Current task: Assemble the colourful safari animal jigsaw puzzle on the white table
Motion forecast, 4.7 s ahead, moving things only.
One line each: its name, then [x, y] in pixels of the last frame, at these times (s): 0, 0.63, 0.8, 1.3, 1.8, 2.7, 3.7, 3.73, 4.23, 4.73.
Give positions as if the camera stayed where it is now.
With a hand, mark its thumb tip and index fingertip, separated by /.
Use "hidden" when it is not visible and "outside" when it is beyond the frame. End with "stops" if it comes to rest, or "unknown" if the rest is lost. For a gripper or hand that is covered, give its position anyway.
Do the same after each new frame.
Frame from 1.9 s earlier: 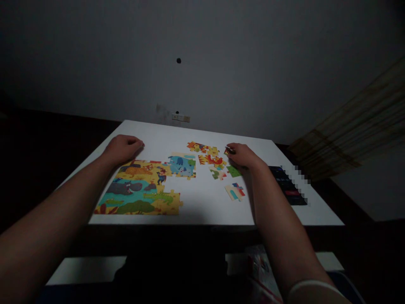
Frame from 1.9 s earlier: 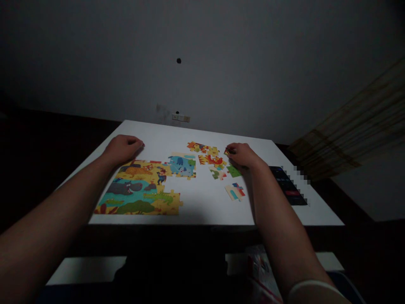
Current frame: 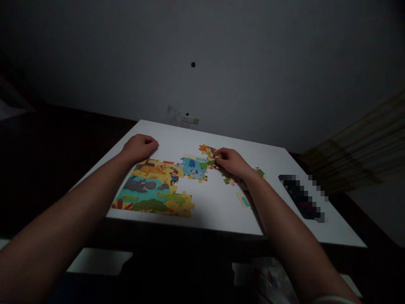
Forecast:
tree trunk puzzle piece: [213, 160] [213, 162] [213, 162] [210, 163] [210, 168] [210, 178] stops
green treetop puzzle piece: [247, 178] [247, 178] [247, 178] [247, 178] [247, 178] [247, 178] [247, 178] [247, 178] [245, 177] [225, 162]
left hand: [158, 145]/[157, 146] [158, 145]/[157, 146] [158, 145]/[157, 146] [164, 153]/[162, 149] [163, 159]/[162, 149] [163, 159]/[163, 148] [163, 150]/[161, 148] stops
right hand: [217, 159]/[213, 156] [211, 164]/[210, 160] [211, 164]/[210, 160] [208, 164]/[207, 161] unknown

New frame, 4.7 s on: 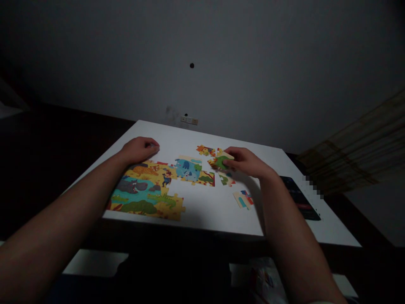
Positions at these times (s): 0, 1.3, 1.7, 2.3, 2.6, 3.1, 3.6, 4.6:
green treetop puzzle piece: [221, 162] [206, 168] [206, 168] [206, 168] [206, 168] [206, 168] hidden hidden
pale green and blue puzzle piece: [227, 179] [227, 179] [227, 179] [227, 179] [226, 178] [220, 165] [177, 159] [166, 159]
right hand: [224, 162]/[222, 159] [212, 160]/[208, 160] [227, 159]/[223, 157] [226, 162]/[225, 158] [232, 184]/[226, 169] [228, 166]/[226, 159] [184, 155]/[185, 152] [173, 154]/[174, 152]

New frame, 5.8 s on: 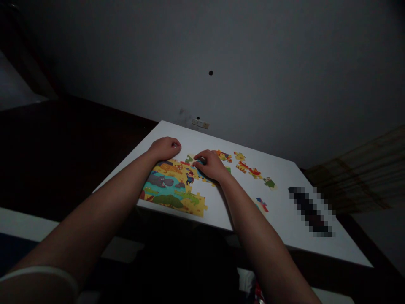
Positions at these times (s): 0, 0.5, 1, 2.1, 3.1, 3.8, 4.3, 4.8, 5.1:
left hand: [182, 149]/[180, 148] [182, 149]/[180, 148] [192, 159]/[192, 150] [187, 149]/[189, 147] [185, 160]/[186, 153] [184, 153]/[183, 151] stops
right hand: [196, 163]/[195, 159] [206, 154]/[201, 153] [209, 158]/[202, 154] [206, 159]/[201, 155] [210, 155]/[205, 152] [290, 201]/[284, 196] [262, 212]/[265, 201] [266, 216]/[263, 199] [263, 215]/[258, 199]

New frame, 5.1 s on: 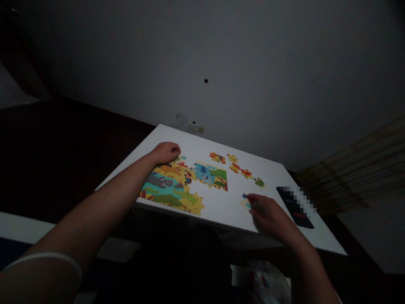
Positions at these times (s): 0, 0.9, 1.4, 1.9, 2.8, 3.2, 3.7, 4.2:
cream puzzle piece with turquoise cloud and red hill: [247, 202] [198, 154] [192, 161] [188, 162] stops
right hand: [253, 209]/[249, 196] [199, 154]/[199, 147] [194, 157]/[194, 154] [192, 160]/[192, 159] [192, 163]/[191, 160] [196, 163]/[191, 160] [217, 158]/[215, 149] [222, 161]/[221, 156]

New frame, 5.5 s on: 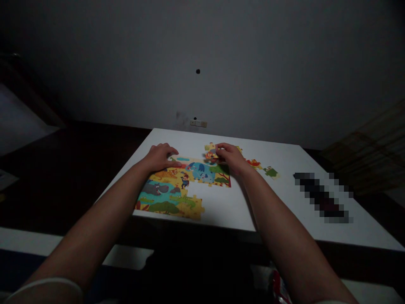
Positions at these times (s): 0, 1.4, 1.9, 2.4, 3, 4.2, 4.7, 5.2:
cream corner puzzle piece with green tree: [271, 172] [271, 172] hidden hidden [196, 167] [165, 158] [166, 159] [167, 160]
left hand: [181, 165]/[177, 155] [180, 161]/[178, 155] [178, 159]/[177, 155] [165, 145]/[168, 144] [181, 154]/[183, 152] [161, 153]/[165, 151] unknown
right hand: [216, 152]/[214, 149] [211, 155]/[208, 149] [244, 155]/[241, 150] unknown

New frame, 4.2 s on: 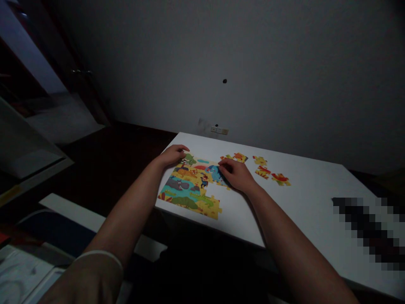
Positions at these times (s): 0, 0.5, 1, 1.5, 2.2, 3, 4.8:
yellow puzzle piece with red leaves: [263, 172] [263, 172] [263, 172] [263, 172] [265, 170] [227, 203] [227, 205]
right hand: [223, 168]/[219, 166] [222, 169]/[218, 168] [234, 155]/[230, 154] [328, 134]/[325, 133] [265, 175]/[269, 172] [231, 198]/[227, 194] unknown

